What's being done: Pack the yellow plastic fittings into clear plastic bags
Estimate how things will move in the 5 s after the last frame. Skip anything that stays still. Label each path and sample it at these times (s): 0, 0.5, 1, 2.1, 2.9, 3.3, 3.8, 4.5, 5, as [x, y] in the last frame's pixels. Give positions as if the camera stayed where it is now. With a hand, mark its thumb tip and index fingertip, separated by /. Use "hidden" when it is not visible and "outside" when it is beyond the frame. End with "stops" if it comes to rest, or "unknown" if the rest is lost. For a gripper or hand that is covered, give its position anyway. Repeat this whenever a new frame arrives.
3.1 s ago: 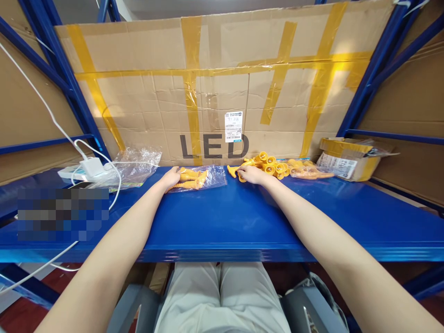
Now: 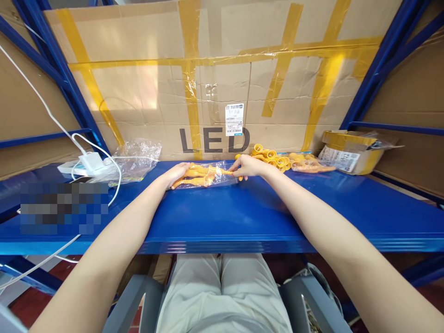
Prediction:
clear plastic bag with colorful header: [204, 174] [203, 174] [203, 174] [203, 178] [217, 185] [212, 187] [208, 191] stops
yellow plastic fitting: [226, 171] [212, 172] [207, 170] hidden hidden hidden hidden hidden hidden
right hand: [233, 176]/[228, 176] [222, 175]/[215, 169] unknown

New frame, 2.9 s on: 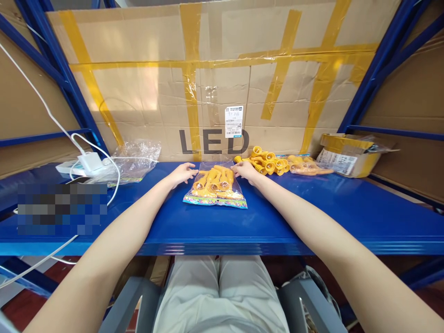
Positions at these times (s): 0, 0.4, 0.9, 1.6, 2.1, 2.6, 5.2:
clear plastic bag with colorful header: [216, 186] [211, 188] [207, 192] [207, 193] [209, 193] [209, 192] [307, 159]
left hand: [201, 171]/[197, 166] [196, 169]/[193, 171] [190, 173]/[188, 173] [192, 174]/[189, 169] [186, 172]/[189, 175] [187, 170]/[192, 173] [186, 166]/[190, 161]
right hand: [231, 168]/[233, 170] [226, 173]/[228, 168] [227, 172]/[228, 170] [226, 173]/[226, 170] [233, 175]/[230, 174] [225, 169]/[232, 176] [313, 155]/[322, 159]

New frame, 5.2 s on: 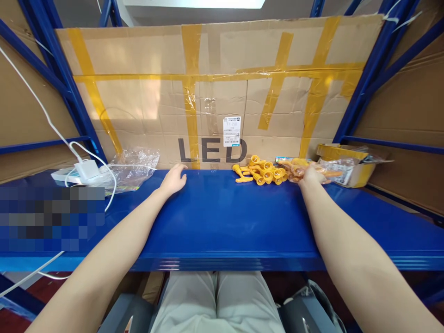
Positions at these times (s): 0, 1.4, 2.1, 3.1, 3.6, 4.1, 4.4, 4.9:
clear plastic bag with colorful header: hidden hidden [139, 166] [139, 166] [141, 164] [148, 159] [176, 170] [199, 178]
left hand: [185, 174]/[188, 169] [186, 175]/[190, 170] [162, 181]/[148, 173] [159, 184]/[150, 179] [154, 180]/[149, 176] [155, 170]/[158, 162] [178, 176]/[189, 167] [183, 187]/[196, 180]
right hand: [310, 165]/[319, 169] [289, 174]/[295, 165] [274, 157]/[275, 145] [240, 183]/[236, 180] stops

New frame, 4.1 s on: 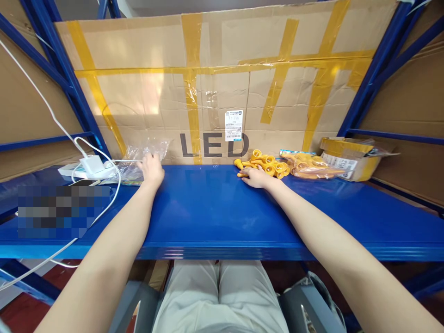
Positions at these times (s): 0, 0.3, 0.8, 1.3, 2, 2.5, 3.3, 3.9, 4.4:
yellow plastic fitting: [241, 167] [241, 167] [241, 167] [241, 167] [238, 173] [236, 178] [238, 178] [236, 170] [228, 177]
clear plastic bag with colorful header: [150, 154] [178, 165] [200, 172] [198, 173] [190, 171] stops
left hand: [157, 165]/[160, 157] [180, 171]/[190, 162] [185, 181]/[198, 175] [193, 180]/[189, 173] [187, 178]/[180, 171] [185, 177]/[181, 173] [181, 174]/[177, 178] [183, 175]/[179, 179] [185, 176]/[181, 179]

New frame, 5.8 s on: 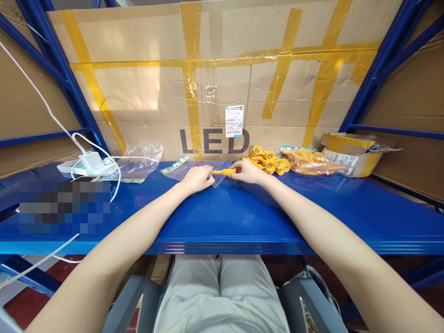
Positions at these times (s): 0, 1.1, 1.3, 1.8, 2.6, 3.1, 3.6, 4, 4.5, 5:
yellow plastic fitting: [224, 172] [218, 176] [216, 178] [212, 178] [211, 175] [209, 176] [208, 180] [206, 179] [204, 180] [191, 176]
clear plastic bag with colorful header: [194, 172] [213, 172] [217, 175] [221, 177] [221, 174] [220, 174] [217, 175] [215, 174] [213, 175] [203, 171]
left hand: [211, 178]/[210, 180] [191, 174]/[191, 172] [192, 174]/[192, 172] [193, 178]/[194, 173] [195, 179]/[196, 173] [198, 176]/[198, 171] [199, 175]/[198, 170] [198, 176]/[198, 171] [199, 176]/[198, 170] [185, 173]/[181, 168]
right hand: [229, 176]/[229, 174] [229, 180]/[229, 178] [227, 183]/[225, 180] [221, 184]/[221, 181] [221, 178]/[219, 176] [221, 181]/[218, 175] [221, 185]/[217, 178] [220, 182]/[217, 177] [218, 182]/[215, 177] [249, 158]/[246, 160]

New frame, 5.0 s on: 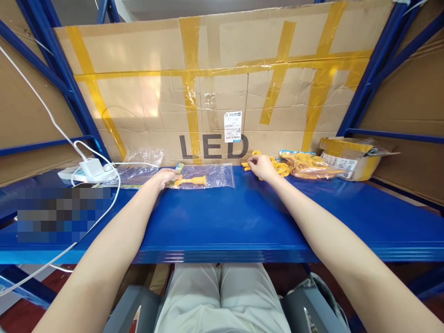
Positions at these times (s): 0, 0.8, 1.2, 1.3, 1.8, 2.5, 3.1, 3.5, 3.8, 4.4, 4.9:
yellow plastic fitting: [191, 181] [196, 181] [192, 182] [191, 182] [188, 186] [203, 190] stops
clear plastic bag with colorful header: [203, 176] [204, 176] [201, 177] [200, 177] [197, 180] [212, 186] stops
yellow plastic fitting: [253, 164] [253, 165] [245, 164] [243, 163] [228, 177] [219, 181] [217, 181] [212, 179] stops
left hand: [185, 178]/[181, 173] [194, 175]/[195, 173] [188, 177]/[190, 174] [186, 177]/[189, 175] [188, 176]/[189, 175] [208, 179]/[205, 175] [197, 176]/[202, 178] [199, 176]/[200, 181] [202, 174]/[204, 179] [202, 173]/[203, 179] [201, 182]/[204, 176]
right hand: [249, 163]/[245, 165] [252, 173]/[253, 170] [248, 170]/[248, 167] [247, 168]/[246, 164] [233, 181]/[229, 178] [222, 186]/[216, 179] [230, 189]/[228, 182] [223, 186]/[224, 181] [221, 182]/[221, 177] [220, 187]/[221, 187] [222, 185]/[221, 187]

